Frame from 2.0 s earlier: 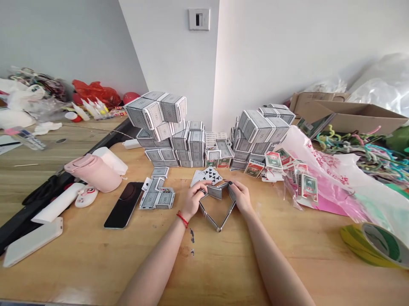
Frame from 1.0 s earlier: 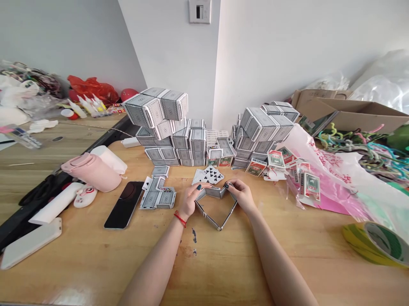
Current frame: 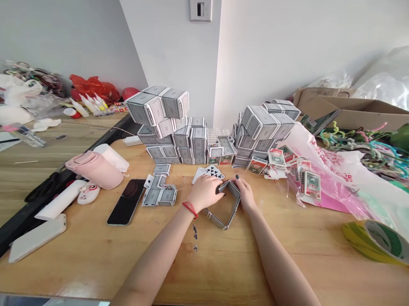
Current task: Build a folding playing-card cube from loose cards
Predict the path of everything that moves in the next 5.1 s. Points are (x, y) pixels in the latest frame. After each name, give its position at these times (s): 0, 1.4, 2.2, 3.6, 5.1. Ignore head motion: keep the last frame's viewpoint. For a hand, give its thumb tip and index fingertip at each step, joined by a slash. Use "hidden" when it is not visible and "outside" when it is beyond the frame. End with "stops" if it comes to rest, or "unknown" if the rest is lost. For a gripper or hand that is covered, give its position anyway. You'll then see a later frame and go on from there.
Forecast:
ring of folded playing cards: (223, 205) (220, 200) (215, 199) (220, 204) (223, 215)
left hand: (223, 191)/(224, 188) (221, 183)/(221, 186) (208, 191)/(214, 176) (198, 196)/(205, 184) (197, 196)/(205, 186)
right hand: (238, 178)/(229, 181) (234, 181)/(227, 181) (233, 183)/(228, 181) (210, 192)/(207, 192) (216, 179)/(219, 175)

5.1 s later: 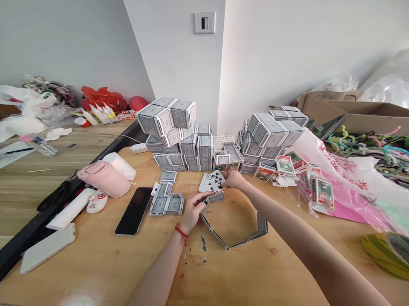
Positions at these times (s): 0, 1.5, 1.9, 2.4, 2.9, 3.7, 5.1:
ring of folded playing cards: (233, 226) (229, 214) (229, 214) (230, 215) (230, 216) (231, 214) (234, 214)
black-suit playing card: (218, 179) (239, 192) (236, 197) (233, 199) (230, 201) (221, 199) hidden
left hand: (205, 205)/(213, 195) (205, 206)/(215, 198) (205, 206)/(215, 198) (206, 208)/(218, 199) (208, 209)/(219, 199) (210, 209)/(220, 200) (210, 210)/(214, 195)
right hand: (224, 187)/(226, 182) (248, 191)/(243, 190) (245, 193)/(237, 194) (244, 194)/(237, 196) (237, 197)/(233, 201) (226, 202)/(227, 201) (218, 205)/(216, 203)

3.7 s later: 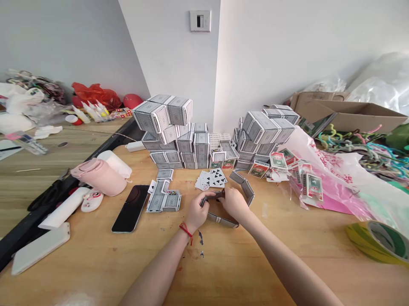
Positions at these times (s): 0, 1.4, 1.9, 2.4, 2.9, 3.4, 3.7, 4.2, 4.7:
ring of folded playing cards: (228, 208) (230, 209) (232, 209) (230, 210) (235, 212) (234, 198) (237, 187) (234, 184) (234, 185)
left hand: (207, 204)/(216, 195) (207, 206)/(211, 191) (208, 205)/(211, 190) (207, 204)/(210, 187) (223, 207)/(219, 202) (221, 175)/(223, 174) (226, 182)/(228, 167) (226, 186)/(230, 179) (224, 185)/(230, 180)
right hand: (222, 197)/(223, 196) (214, 201)/(213, 199) (215, 201)/(212, 200) (235, 180)/(237, 173) (237, 188)/(237, 185) (247, 165)/(239, 165) (252, 171)/(248, 160) (243, 183)/(239, 168) (242, 184)/(238, 170)

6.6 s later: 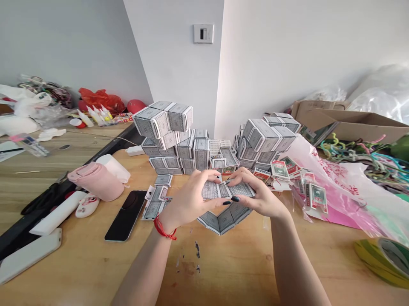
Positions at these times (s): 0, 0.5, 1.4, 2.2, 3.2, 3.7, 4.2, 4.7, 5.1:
ring of folded playing cards: (224, 205) (225, 205) (226, 206) (217, 195) (216, 213) (220, 220) stops
left hand: (227, 203)/(221, 175) (226, 202)/(220, 176) (228, 201)/(224, 176) (215, 186)/(219, 178) (215, 183)/(219, 181) (209, 192)/(214, 193) (201, 212)/(208, 197) (192, 188)/(208, 198) (196, 192)/(211, 198)
right hand: (234, 199)/(230, 188) (233, 199)/(229, 188) (231, 197)/(227, 188) (230, 195)/(228, 165) (229, 181)/(219, 173) (230, 192)/(225, 191) (234, 201)/(226, 196) (238, 198)/(229, 196) (237, 198)/(228, 198)

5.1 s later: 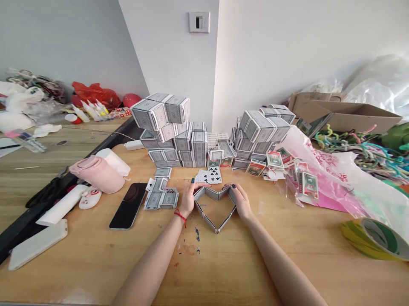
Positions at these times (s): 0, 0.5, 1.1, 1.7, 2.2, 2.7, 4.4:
ring of folded playing cards: (215, 208) (217, 207) (216, 205) (219, 205) (215, 198) (224, 208) (219, 203)
L-shaped folded card panel: (222, 151) (222, 151) (222, 151) (221, 151) (244, 146) (229, 186) (226, 185)
left hand: (195, 182)/(209, 188) (193, 182)/(208, 189) (196, 181)/(209, 188) (196, 181)/(208, 187) (188, 181)/(202, 183) (208, 197)/(208, 187) (221, 217)/(209, 188)
right hand: (233, 187)/(226, 187) (237, 186)/(225, 186) (234, 186)/(224, 188) (226, 160)/(223, 158) (253, 158)/(253, 159) (241, 184)/(243, 190) (230, 197)/(244, 180)

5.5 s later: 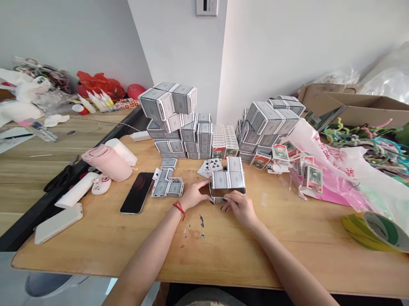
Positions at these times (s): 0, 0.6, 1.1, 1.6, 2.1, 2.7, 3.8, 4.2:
ring of folded playing cards: (222, 196) (222, 194) (222, 183) (228, 187) (232, 192) (229, 191) (204, 164) (203, 163)
L-shaped folded card panel: (230, 176) (230, 174) (221, 162) (217, 172) (217, 172) (217, 172) (217, 172) (210, 183)
left hand: (215, 200)/(215, 182) (215, 197)/(214, 178) (214, 186)/(207, 163) (217, 161)/(226, 151) (215, 162)/(225, 161) (216, 164)/(227, 161) (199, 162)/(196, 138) (200, 164)/(197, 139)
right hand: (227, 198)/(222, 201) (223, 200)/(219, 192) (223, 194)/(222, 174) (232, 158)/(223, 153) (233, 166)/(225, 160) (231, 164)/(223, 160) (215, 180)/(215, 165) (216, 185)/(214, 168)

